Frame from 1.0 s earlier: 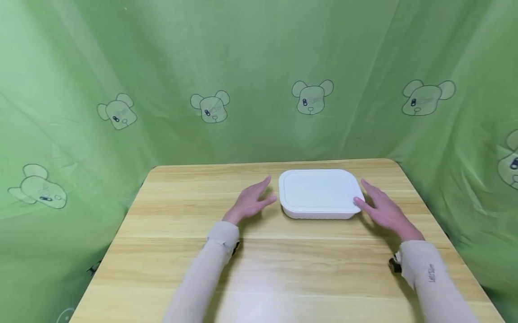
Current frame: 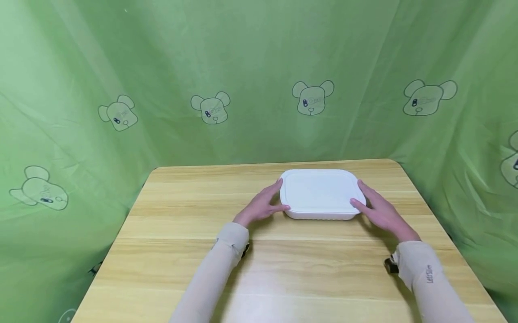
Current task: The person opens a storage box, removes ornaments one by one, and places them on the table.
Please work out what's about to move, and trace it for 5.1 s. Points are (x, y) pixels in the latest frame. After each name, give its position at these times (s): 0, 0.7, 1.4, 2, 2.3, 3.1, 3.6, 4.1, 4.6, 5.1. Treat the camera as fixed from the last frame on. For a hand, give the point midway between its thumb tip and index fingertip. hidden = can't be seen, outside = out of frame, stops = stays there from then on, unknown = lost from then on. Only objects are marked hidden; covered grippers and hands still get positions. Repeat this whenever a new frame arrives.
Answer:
white plastic box lid: (322, 190) (324, 187) (324, 183) (327, 197) (328, 212) (333, 246) (330, 247) stops
left hand: (298, 192) (298, 190) (299, 187) (298, 195) (298, 205) (301, 234) stops
right hand: (367, 188) (368, 185) (374, 182) (379, 192) (381, 204) (381, 230) (378, 233) (375, 234) stops

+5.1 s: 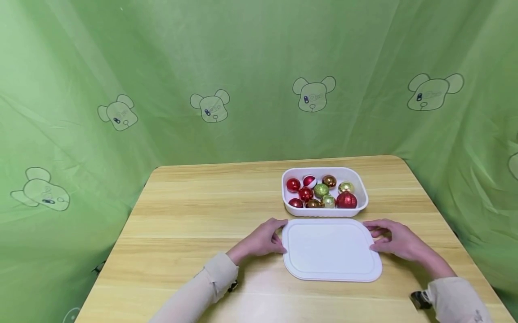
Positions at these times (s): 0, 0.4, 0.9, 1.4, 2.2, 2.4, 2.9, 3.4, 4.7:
left hand: (299, 235) (297, 225) (296, 190) (305, 185) (309, 183) (310, 183) (310, 184) (311, 184) (305, 175)
right hand: (378, 235) (381, 219) (380, 186) (374, 184) stops

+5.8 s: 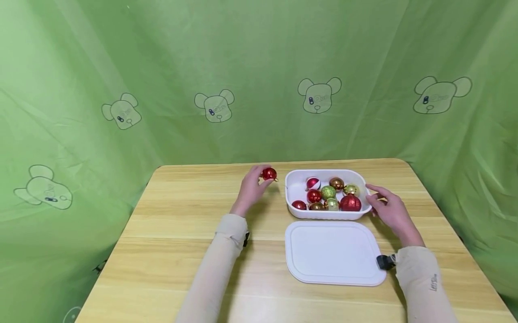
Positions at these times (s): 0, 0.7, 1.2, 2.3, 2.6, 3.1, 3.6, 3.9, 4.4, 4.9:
shiny red ball ornament: (269, 175) (266, 184) (266, 188) (268, 192) stops
left hand: (284, 172) (281, 181) (281, 185) (284, 185) (289, 181) (315, 186) (328, 191) stops

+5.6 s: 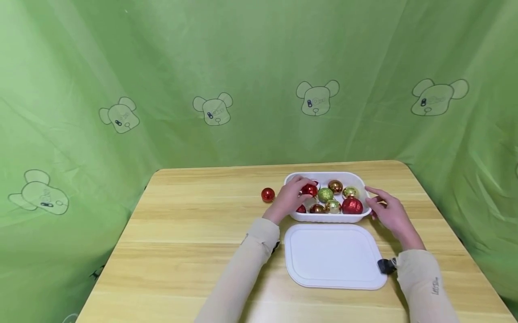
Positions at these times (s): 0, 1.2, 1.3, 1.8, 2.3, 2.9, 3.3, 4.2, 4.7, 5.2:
shiny red ball ornament: (309, 190) (265, 183) (260, 183) (253, 191) (253, 195) (254, 196) (254, 197) stops
left hand: (325, 189) (280, 181) (276, 182) (269, 189) (268, 194) (270, 195) (270, 194) (269, 194) (290, 190) (316, 201)

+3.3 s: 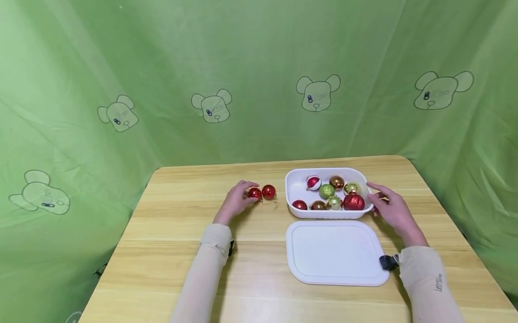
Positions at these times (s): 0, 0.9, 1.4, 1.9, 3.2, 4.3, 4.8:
shiny red ball ornament: (299, 205) (299, 205) (299, 205) (299, 205) (306, 204) (304, 199) (298, 190)
left hand: (271, 192) (270, 191) (290, 188) (317, 198) (323, 204) (321, 195) (315, 188)

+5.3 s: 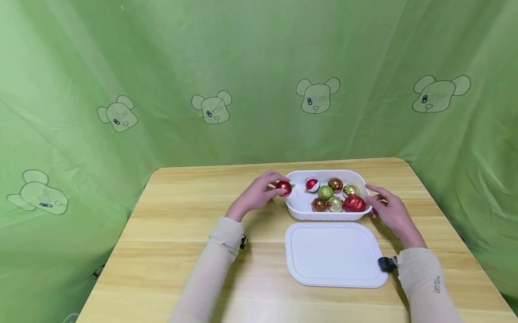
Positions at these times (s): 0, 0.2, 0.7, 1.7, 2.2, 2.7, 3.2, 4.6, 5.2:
shiny red ball ornament: (283, 188) (273, 188) (248, 188) (230, 193) (235, 197) stops
left hand: (299, 185) (290, 185) (265, 185) (247, 190) (251, 193) (255, 191) (255, 191) (294, 184) (331, 196)

